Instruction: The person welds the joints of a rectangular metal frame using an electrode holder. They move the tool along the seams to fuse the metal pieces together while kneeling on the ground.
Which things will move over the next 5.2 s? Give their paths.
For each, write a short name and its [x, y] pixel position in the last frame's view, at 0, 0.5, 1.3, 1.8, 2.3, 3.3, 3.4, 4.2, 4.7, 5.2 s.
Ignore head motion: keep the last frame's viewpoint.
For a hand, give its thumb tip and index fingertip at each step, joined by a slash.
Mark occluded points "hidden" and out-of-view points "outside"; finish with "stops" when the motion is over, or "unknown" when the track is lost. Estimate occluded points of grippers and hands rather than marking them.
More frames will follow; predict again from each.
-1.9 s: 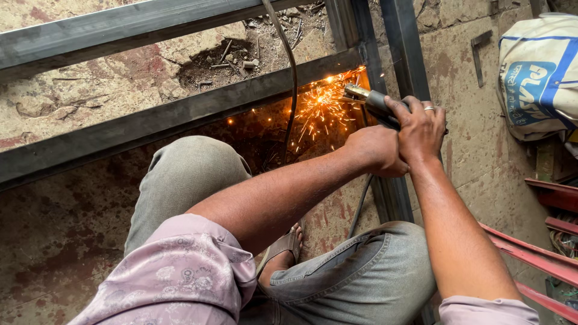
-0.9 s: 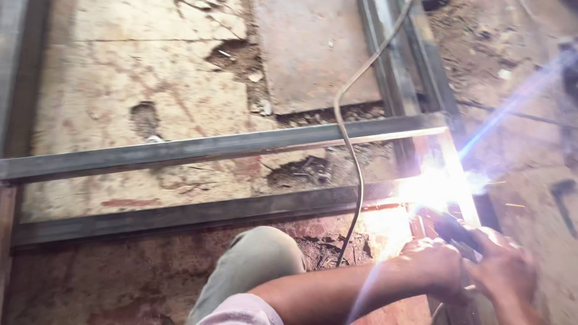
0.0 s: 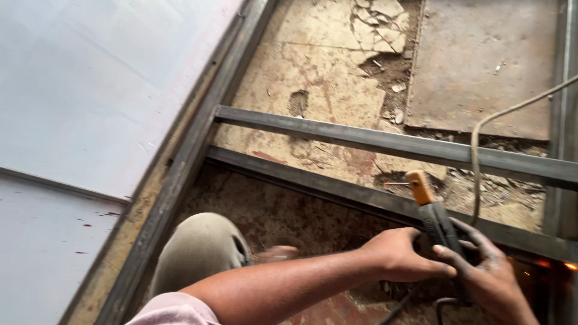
black and orange electrode holder: [435, 221] [348, 203] [169, 131] [168, 147] [175, 154] [174, 140] [174, 140] [178, 139] [174, 141] [171, 140]
left hand: [450, 279]/[424, 250] [339, 252]/[350, 233] [145, 134]/[173, 147] [147, 138]/[168, 156] [152, 144]/[179, 159] [169, 139]/[183, 151] [170, 139]/[182, 155] [170, 142]/[187, 156] stops
right hand: [439, 248]/[449, 222] [361, 233]/[373, 199] [179, 127]/[188, 119] [189, 147]/[191, 136] [199, 158]/[195, 142] [192, 144]/[191, 130] [189, 144]/[191, 130] [195, 139]/[196, 129] [188, 142]/[192, 134] [184, 145]/[184, 134]

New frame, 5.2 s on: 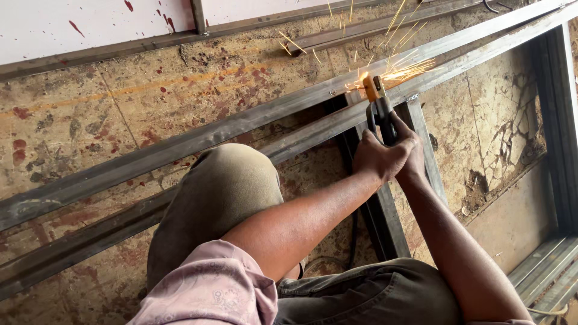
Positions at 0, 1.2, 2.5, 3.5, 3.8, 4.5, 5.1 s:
black and orange electrode holder: [381, 108] [379, 109] [382, 104] [376, 111] [369, 105] [394, 102] [379, 105]
left hand: [411, 145]/[370, 137] [415, 145]/[358, 130] [416, 143]/[371, 131] [411, 142]/[371, 128] [399, 129]/[365, 137] [419, 126]/[372, 110] [407, 123]/[386, 136]
right hand: [388, 132]/[390, 111] [402, 128]/[391, 118] [395, 125]/[394, 109] [388, 127]/[387, 116] [381, 134]/[381, 113] [384, 132]/[407, 109] [374, 134]/[394, 112]

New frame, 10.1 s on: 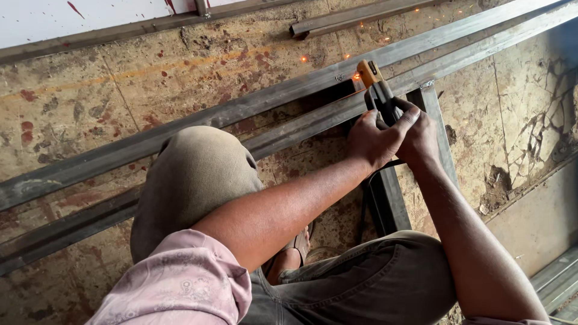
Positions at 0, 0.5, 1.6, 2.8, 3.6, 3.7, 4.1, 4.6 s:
left hand: [415, 114]/[390, 121] [414, 116]/[387, 121] [411, 116]/[386, 125] [412, 115]/[381, 122] [422, 114]/[386, 106] [422, 114]/[390, 106] [421, 116]/[375, 105] [423, 113]/[375, 105]

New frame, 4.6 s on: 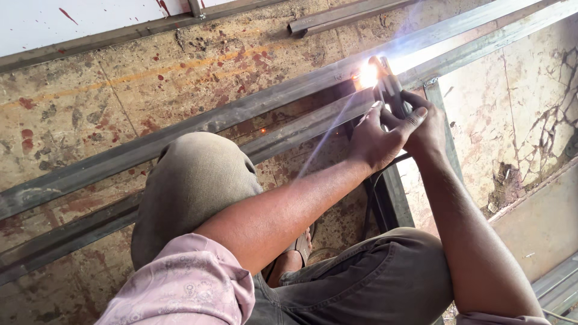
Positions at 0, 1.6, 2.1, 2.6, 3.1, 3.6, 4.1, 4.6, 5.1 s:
black and orange electrode holder: [389, 88] outside outside hidden hidden hidden outside outside outside
right hand: [381, 114]/[406, 93] outside unknown

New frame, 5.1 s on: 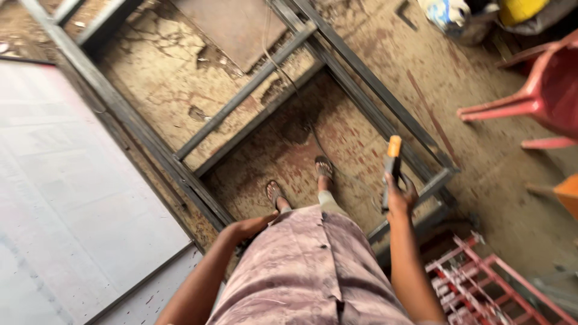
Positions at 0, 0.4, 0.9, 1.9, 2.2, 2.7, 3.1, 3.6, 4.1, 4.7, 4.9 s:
black and orange electrode holder: [392, 169] [386, 169] [341, 153] [358, 67] [371, 61] [445, 35] outside outside outside outside outside
black smartphone: [246, 242] [244, 229] hidden hidden hidden hidden hidden hidden hidden hidden hidden
left hand: [276, 221]/[275, 222] [247, 242]/[250, 218] [231, 229]/[231, 232] [197, 188]/[198, 180] [194, 158]/[196, 152] [146, 76]/[160, 74] outside outside outside outside outside
right hand: [387, 174]/[397, 171] [382, 174]/[393, 171] [337, 161]/[348, 159] [359, 68]/[354, 82] [366, 67]/[366, 77] [439, 22]/[430, 33] outside outside outside outside outside

